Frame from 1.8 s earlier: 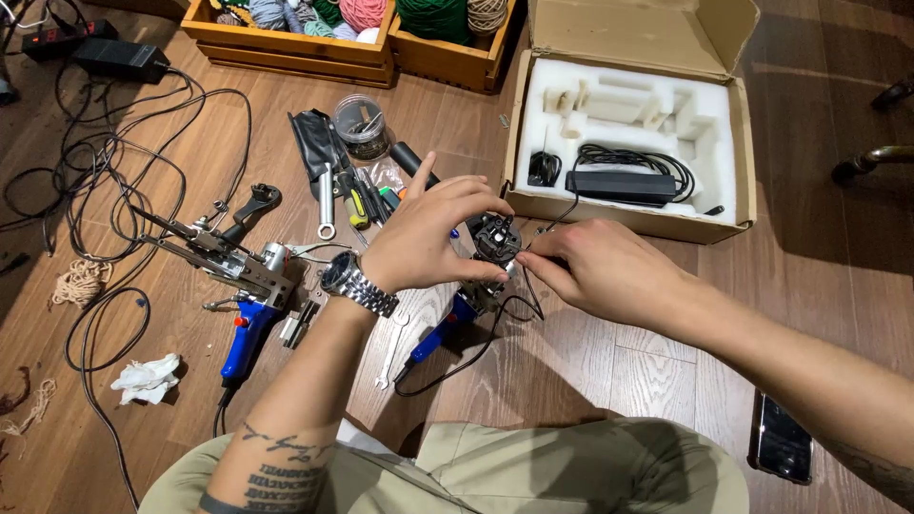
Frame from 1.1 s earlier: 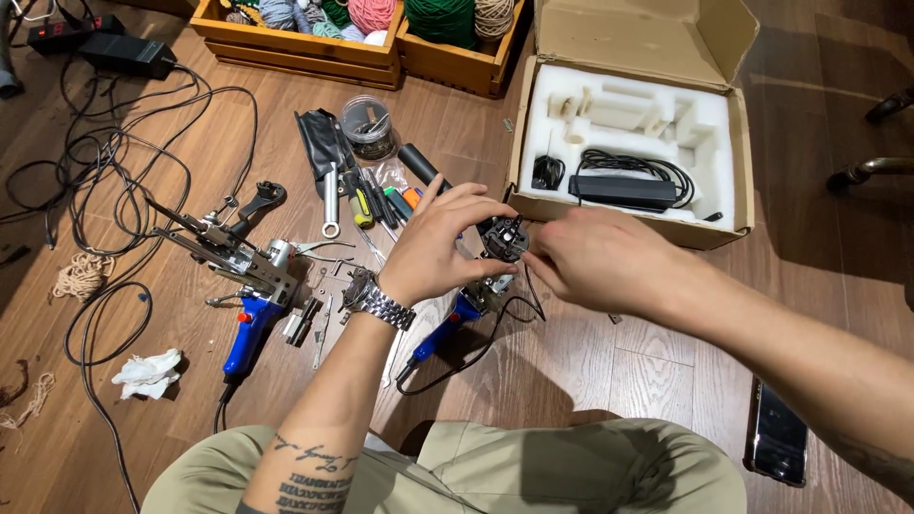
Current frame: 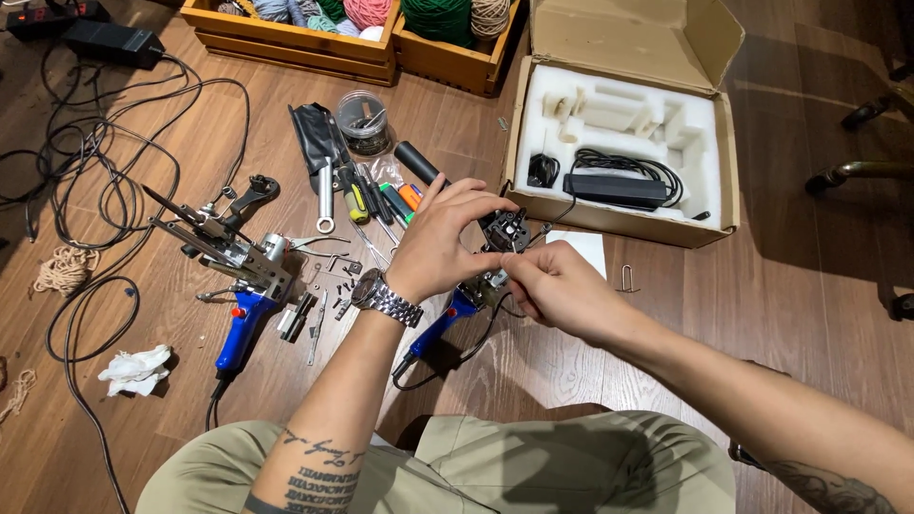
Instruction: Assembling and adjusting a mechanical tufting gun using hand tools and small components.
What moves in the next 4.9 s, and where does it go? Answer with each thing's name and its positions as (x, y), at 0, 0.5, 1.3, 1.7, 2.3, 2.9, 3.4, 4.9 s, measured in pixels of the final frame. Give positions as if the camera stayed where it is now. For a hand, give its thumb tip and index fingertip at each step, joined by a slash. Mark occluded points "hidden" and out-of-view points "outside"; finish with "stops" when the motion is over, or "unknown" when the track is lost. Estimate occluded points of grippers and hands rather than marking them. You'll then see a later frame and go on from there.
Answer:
small silver hex key: (514, 248) (520, 256) (528, 221) (537, 217) (544, 247) (545, 250) hidden (552, 248)
right hand: (504, 261)/(514, 305) (511, 277)/(524, 240) (546, 234)/(536, 234) (539, 229)/(536, 193) (519, 246)/(518, 238) (517, 251)/(520, 239) (521, 243)/(514, 238) (522, 242)/(523, 236)

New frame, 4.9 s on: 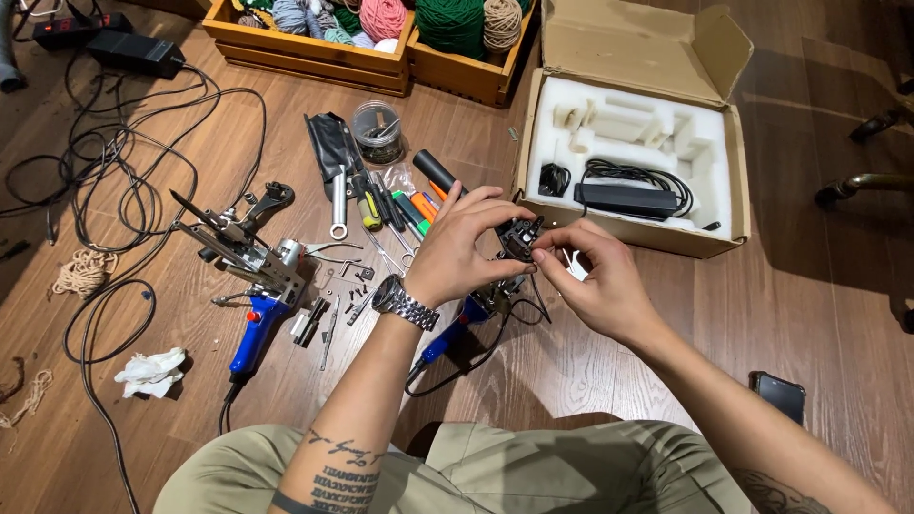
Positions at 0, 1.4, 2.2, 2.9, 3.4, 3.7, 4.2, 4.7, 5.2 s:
right hand: (536, 252)/(537, 246) (527, 259)/(535, 244) (529, 254)/(530, 243) (527, 254)/(527, 243) (525, 258)/(531, 241) (524, 260)/(530, 243) (529, 254)/(526, 243) (523, 264)/(530, 243) (521, 265)/(529, 241)

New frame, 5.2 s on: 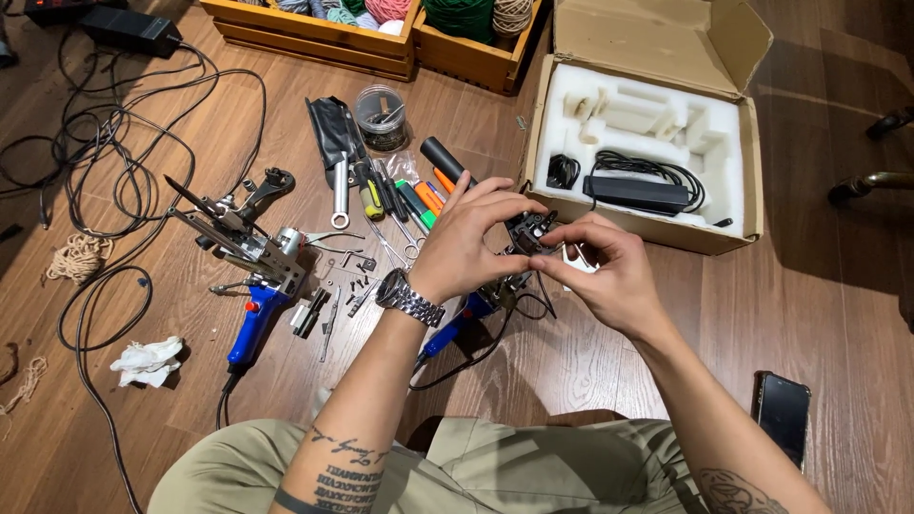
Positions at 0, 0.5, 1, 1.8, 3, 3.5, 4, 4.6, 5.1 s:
blue-handled tufting gun with round black head: (503, 284) (504, 285) (505, 280) (518, 270) (533, 298) (531, 294) (523, 290) (533, 289) (536, 290)
small silver hex key: (580, 257) (578, 253) (580, 240) (582, 222) (559, 306) (584, 270) (562, 259) (566, 260) hidden
left hand: (542, 272)/(543, 212) (541, 270)/(542, 212) (546, 272)/(542, 204) (548, 269)/(541, 207) (546, 317)/(556, 259) (546, 312)/(548, 222) (556, 313)/(565, 236) (557, 309)/(567, 246) (562, 293)/(565, 259)
right hand: (532, 261)/(541, 237) (547, 247)/(546, 234) (602, 269)/(608, 270) (596, 215)/(585, 205) (570, 310)/(559, 309) (590, 272)/(594, 246) (575, 280)/(562, 266) (569, 273)/(569, 281) (574, 268)/(584, 281)

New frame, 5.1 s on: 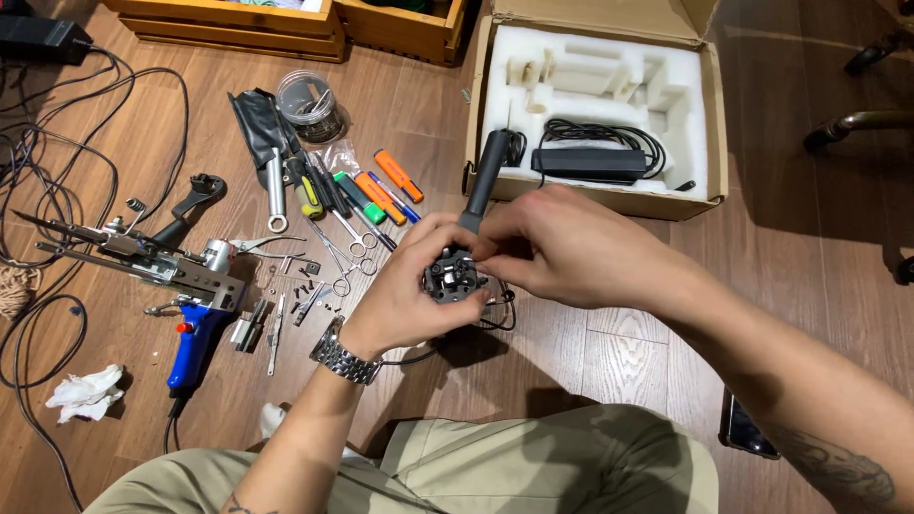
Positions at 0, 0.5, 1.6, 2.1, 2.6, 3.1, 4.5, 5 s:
small silver hex key: hidden hidden hidden hidden (481, 200) (479, 232) (468, 234) (465, 245)
left hand: (482, 292)/(482, 254) (492, 297)/(477, 256) (477, 297)/(492, 249) (480, 297)/(488, 244) (476, 304)/(486, 230) (489, 299)/(498, 226) (460, 239)/(466, 190) (457, 261)/(467, 231)
right hand: (484, 266)/(498, 279) (499, 266)/(499, 273) (502, 218)/(515, 239) (490, 233)/(489, 240) (485, 205)/(464, 195) (482, 243)/(456, 223) (481, 243)/(446, 210) (482, 247)/(462, 226)

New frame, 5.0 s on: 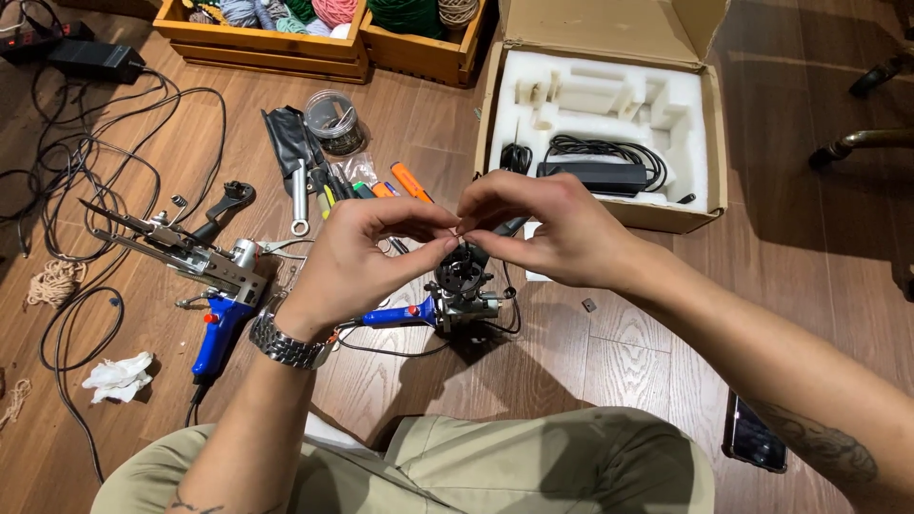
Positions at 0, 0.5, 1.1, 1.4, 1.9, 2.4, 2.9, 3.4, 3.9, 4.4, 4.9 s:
small silver hex key: (458, 233) (479, 231) (471, 234) (472, 235) (475, 232) (472, 233) (465, 229) (449, 247) stops
left hand: (451, 247)/(460, 220) (474, 238)/(482, 228) (468, 232)/(474, 222) (463, 225)/(489, 220) (471, 242)/(470, 231) (467, 242)/(483, 234) (459, 249)/(479, 237) (466, 302)/(466, 234) stops
right hand: (474, 235)/(455, 216) (480, 249)/(464, 207) (476, 255)/(468, 249) (472, 252)/(466, 248) (473, 252)/(468, 250) (476, 250)/(473, 249) (473, 238)/(464, 225) (462, 252)/(445, 250) (481, 239)/(480, 249) (468, 249)/(461, 253) (488, 238)/(495, 254)

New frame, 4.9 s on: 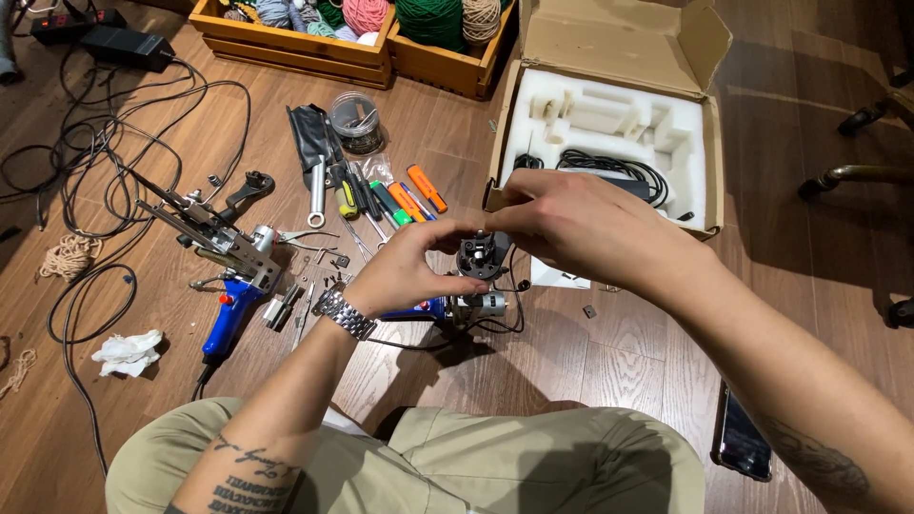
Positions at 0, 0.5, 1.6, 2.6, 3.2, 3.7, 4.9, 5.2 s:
left hand: (486, 290)/(486, 225) (483, 290)/(483, 227) (486, 289)/(485, 222) (484, 290)/(484, 225) (484, 291)/(484, 228) (483, 292)/(484, 229) (475, 262)/(492, 239) (480, 252)/(490, 236)
right hand: (516, 228)/(522, 243) (504, 226)/(478, 226) (506, 220)/(491, 222) (495, 233)/(521, 242) (499, 243)/(512, 250) (501, 234)/(516, 241) (498, 229)/(498, 238) (503, 235)/(511, 243)

